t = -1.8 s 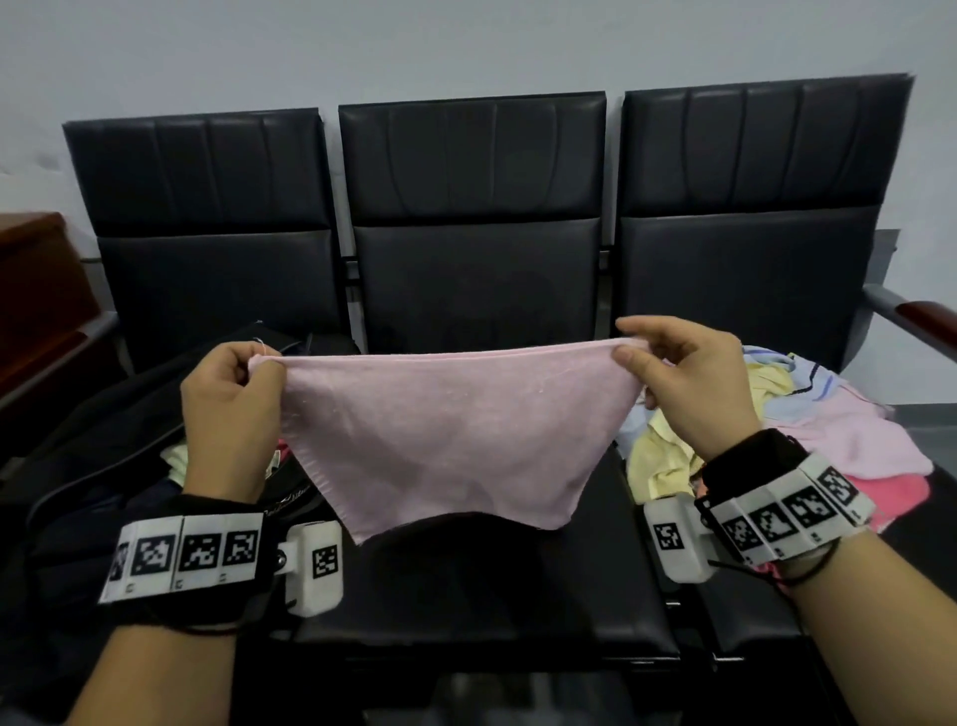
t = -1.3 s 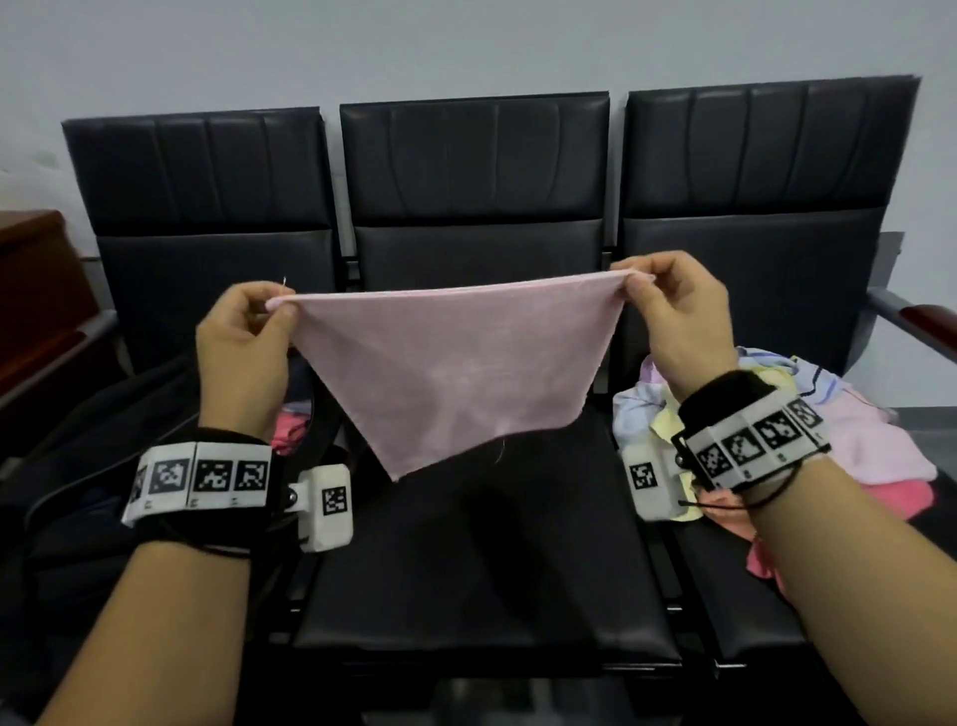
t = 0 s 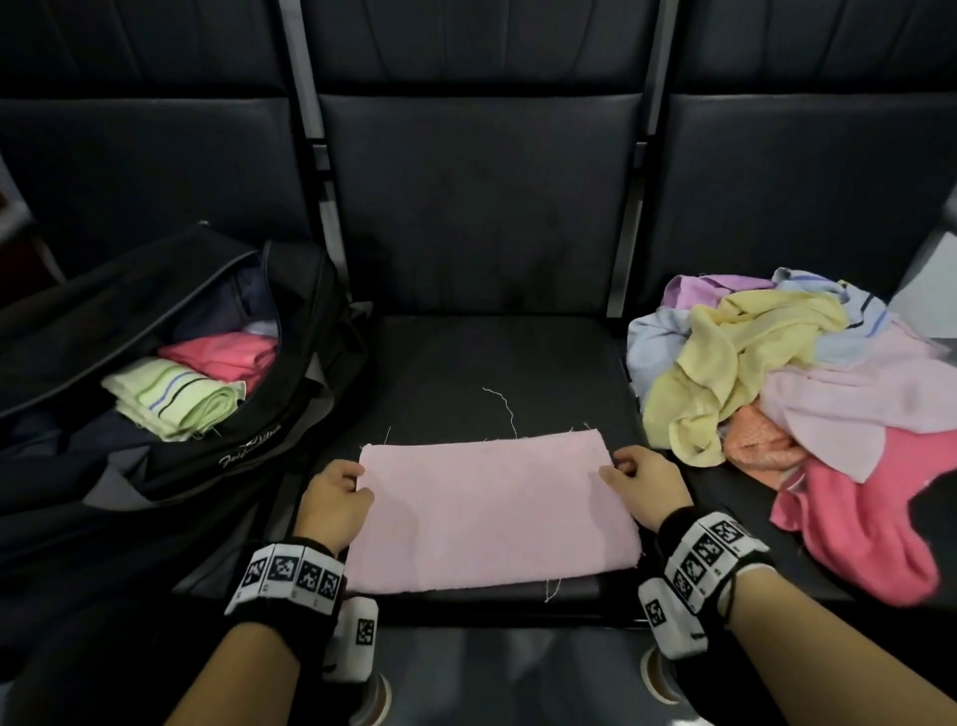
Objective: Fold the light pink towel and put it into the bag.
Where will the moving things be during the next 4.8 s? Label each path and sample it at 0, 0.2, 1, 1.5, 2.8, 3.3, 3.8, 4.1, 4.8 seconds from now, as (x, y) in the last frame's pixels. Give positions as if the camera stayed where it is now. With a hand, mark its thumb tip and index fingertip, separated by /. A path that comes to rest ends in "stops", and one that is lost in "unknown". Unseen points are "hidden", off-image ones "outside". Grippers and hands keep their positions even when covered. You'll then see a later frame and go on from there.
light pink towel: (490, 512) (490, 512) (453, 523) (464, 511) (472, 499) (485, 511) (490, 519) (490, 524) (471, 520)
left hand: (362, 494)/(365, 475) (369, 500)/(381, 495) (421, 490)/(427, 483) (420, 526)/(435, 496) (444, 530)/(465, 522) (441, 520)/(429, 517) (440, 502)/(432, 493) (439, 498)/(436, 502) (455, 523)/(457, 445)
right hand: (601, 467)/(612, 462) (590, 483)/(602, 487) (461, 480)/(460, 456) (505, 555)/(489, 539) (531, 571)/(504, 541) (542, 506)/(544, 503) (532, 504)/(542, 456) (534, 503)/(532, 479) (504, 486)/(501, 463)

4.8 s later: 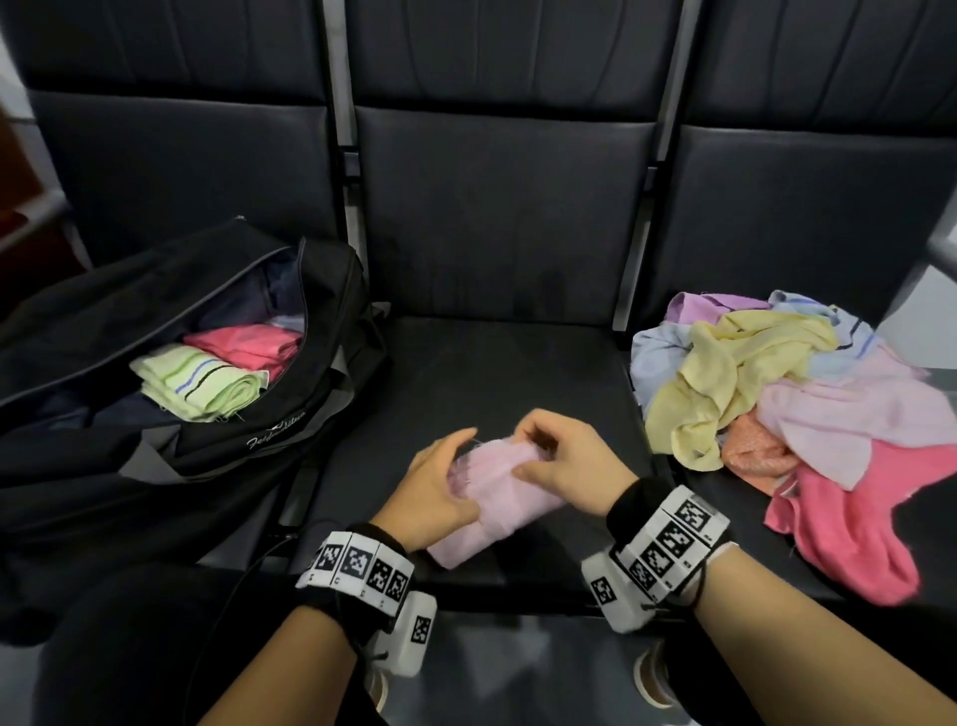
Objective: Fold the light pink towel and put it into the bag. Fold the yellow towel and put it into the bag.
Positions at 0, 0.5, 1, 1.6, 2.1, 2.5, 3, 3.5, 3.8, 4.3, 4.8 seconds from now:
light pink towel: (496, 498) (403, 436) (226, 366) (129, 408) (130, 405) (117, 404) stops
yellow towel: (724, 373) (724, 373) (724, 373) (724, 373) (724, 373) (724, 373) (724, 373) (741, 363) (789, 337) (743, 390) (630, 433)
left hand: (474, 508)/(475, 437) (409, 417)/(397, 394) (211, 359)/(217, 357) (102, 423)/(100, 410) (132, 408)/(106, 406) (200, 369)/(208, 348) (630, 383)/(649, 376) (680, 411)/(679, 381) (730, 393)/(737, 336) (596, 390)/(597, 360) (424, 398)/(440, 384)
right hand: (523, 474)/(521, 452) (418, 374)/(427, 332) (240, 369)/(244, 339) (159, 413)/(155, 395) (176, 432)/(168, 411) (288, 396)/(276, 386) (717, 401)/(704, 377) (738, 390)/(725, 385) (757, 344)/(745, 339) (604, 368)/(579, 370) (549, 489)/(550, 493)

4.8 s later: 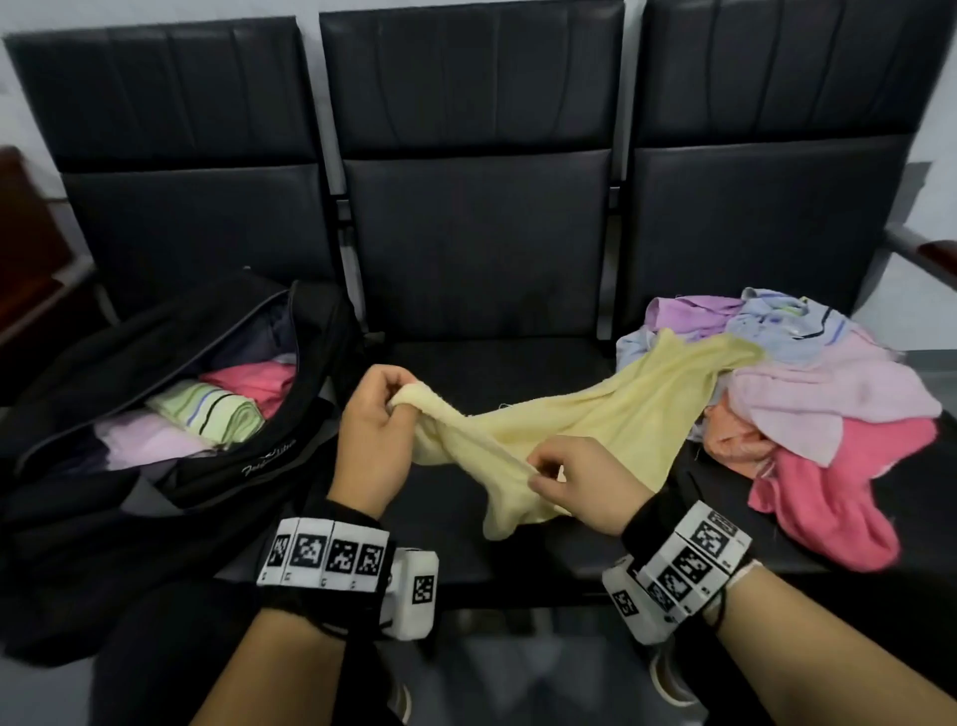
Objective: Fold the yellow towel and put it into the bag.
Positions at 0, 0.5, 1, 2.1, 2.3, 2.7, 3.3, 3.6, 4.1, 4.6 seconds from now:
yellow towel: (598, 424) (619, 424) (602, 423) (471, 453) (510, 459) (518, 482) (511, 444) (494, 443) (516, 497) (510, 508)
left hand: (408, 404)/(420, 391) (507, 481)/(510, 448) (454, 464)/(456, 460) (297, 394)/(285, 402) (395, 426)/(415, 411) (536, 463)/(533, 464) (374, 372)/(383, 372) (382, 337)/(392, 337) (498, 418)/(507, 390) (511, 435)/(521, 420)
right hand: (529, 480)/(530, 484) (494, 453)/(486, 456) (524, 454)/(531, 464) (613, 449)/(607, 445) (549, 450)/(548, 455) (535, 456)/(525, 457) (648, 430)/(631, 425) (623, 405)/(611, 393) (568, 454)/(526, 441) (511, 433)/(518, 442)

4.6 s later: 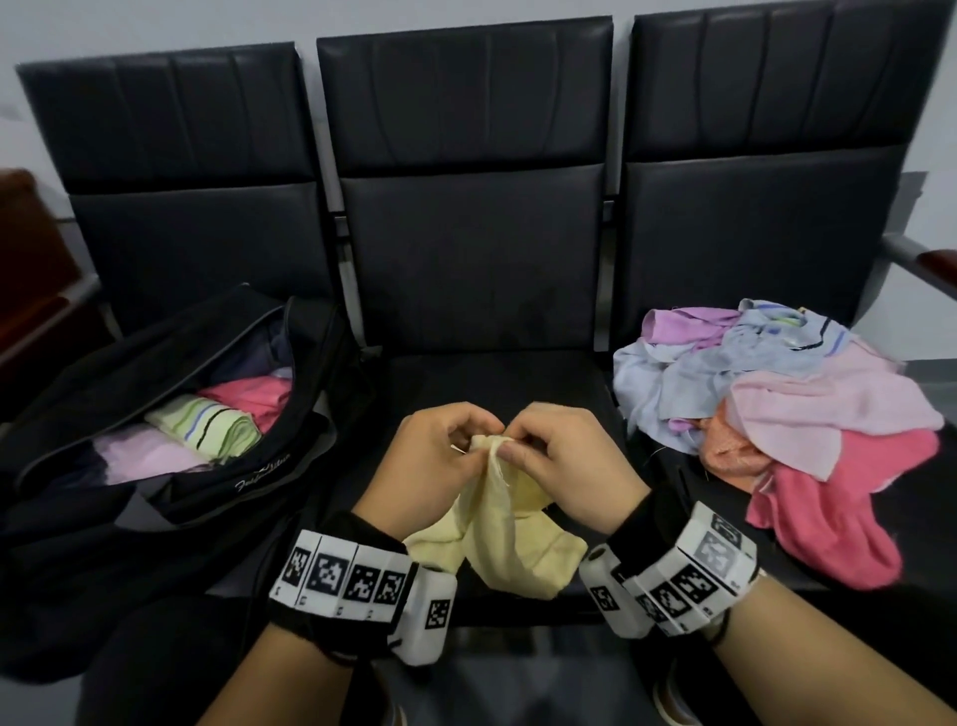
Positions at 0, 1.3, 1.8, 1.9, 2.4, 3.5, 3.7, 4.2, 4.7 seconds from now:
yellow towel: (496, 524) (431, 469) (427, 454) (424, 450) (423, 427) (481, 388) (488, 491) (499, 538) (505, 542)
left hand: (496, 450)/(505, 435) (316, 379)/(333, 356) (283, 366)/(299, 344) (280, 359)/(296, 336) (202, 325)/(225, 299) (301, 385)/(311, 377) (330, 480)/(340, 478) (361, 479)/(376, 463) (384, 521)/(393, 510)
right hand: (494, 448)/(502, 457) (575, 475)/(587, 472) (597, 432)/(590, 431) (615, 429)/(599, 431) (651, 339)/(647, 346) (647, 356)/(646, 362) (630, 447)/(630, 455) (627, 462)/(630, 472) (609, 515)/(627, 524)

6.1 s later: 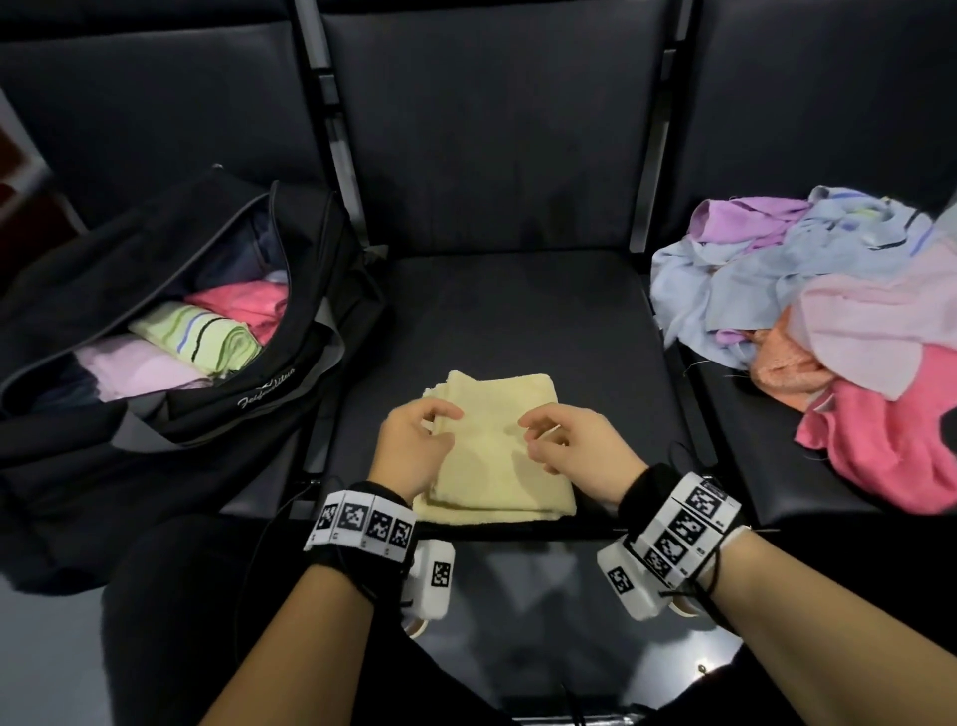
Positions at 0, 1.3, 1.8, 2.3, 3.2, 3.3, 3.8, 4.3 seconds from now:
yellow towel: (493, 449) (488, 432) (503, 437) (507, 443) (507, 449) (505, 446) (442, 409) (260, 350)
left hand: (442, 442)/(460, 420) (451, 470)/(476, 464) (451, 452)/(455, 443) (452, 429)/(448, 432) (449, 447)/(445, 413) (466, 452)/(462, 390) (450, 415)/(443, 372) (255, 339)/(249, 318)
right hand: (531, 447)/(519, 432) (555, 488)/(523, 466) (564, 447)/(555, 431) (550, 420)/(565, 393) (534, 428)/(542, 404) (521, 425)/(527, 402) (422, 367)/(414, 297) (258, 348)/(265, 323)

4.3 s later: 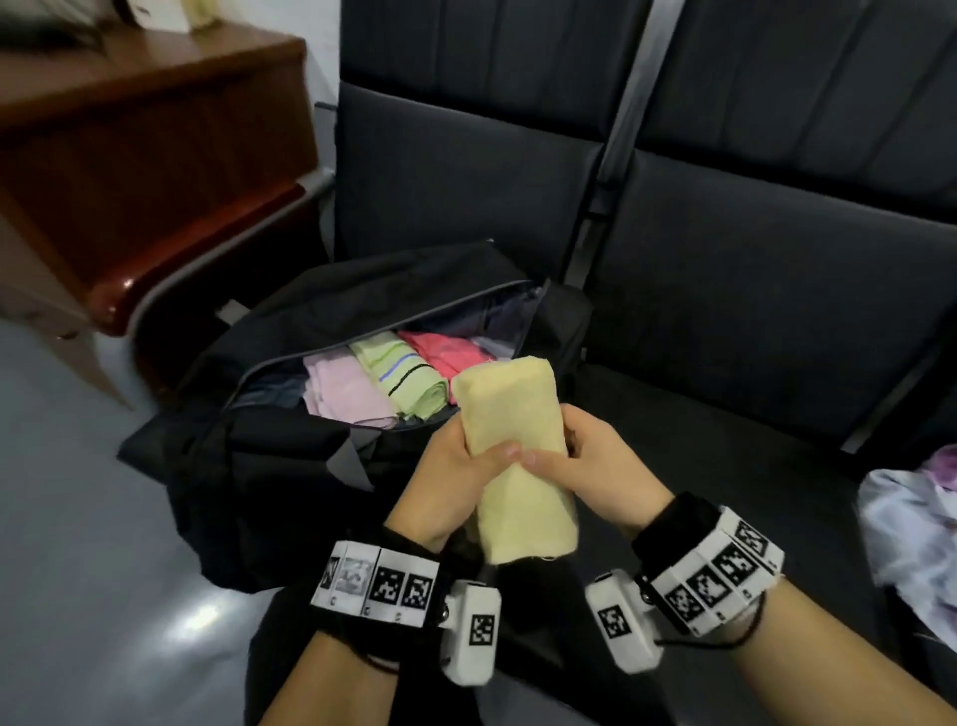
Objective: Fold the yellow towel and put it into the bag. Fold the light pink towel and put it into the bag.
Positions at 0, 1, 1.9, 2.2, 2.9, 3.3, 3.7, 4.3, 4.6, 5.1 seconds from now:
yellow towel: (517, 457) (293, 365) (270, 385) (261, 377) hidden hidden hidden hidden hidden (462, 556)
light pink towel: outside outside outside outside outside outside outside outside outside (952, 650)
black duffel bag: (344, 412) (422, 414) (392, 396) (395, 400) (369, 367) stops
left hand: (519, 447)/(513, 417) (207, 398)/(193, 384) (107, 251)/(109, 264) (117, 264)/(119, 275) (359, 357)/(350, 318) (860, 506)/(872, 501) outside outside outside (742, 559)/(812, 590)
right hand: (521, 457)/(529, 431) (322, 407)/(333, 389) (299, 405)/(315, 389) (296, 423)/(273, 383) (485, 406)/(476, 367) outside outside outside outside (872, 651)/(881, 656)

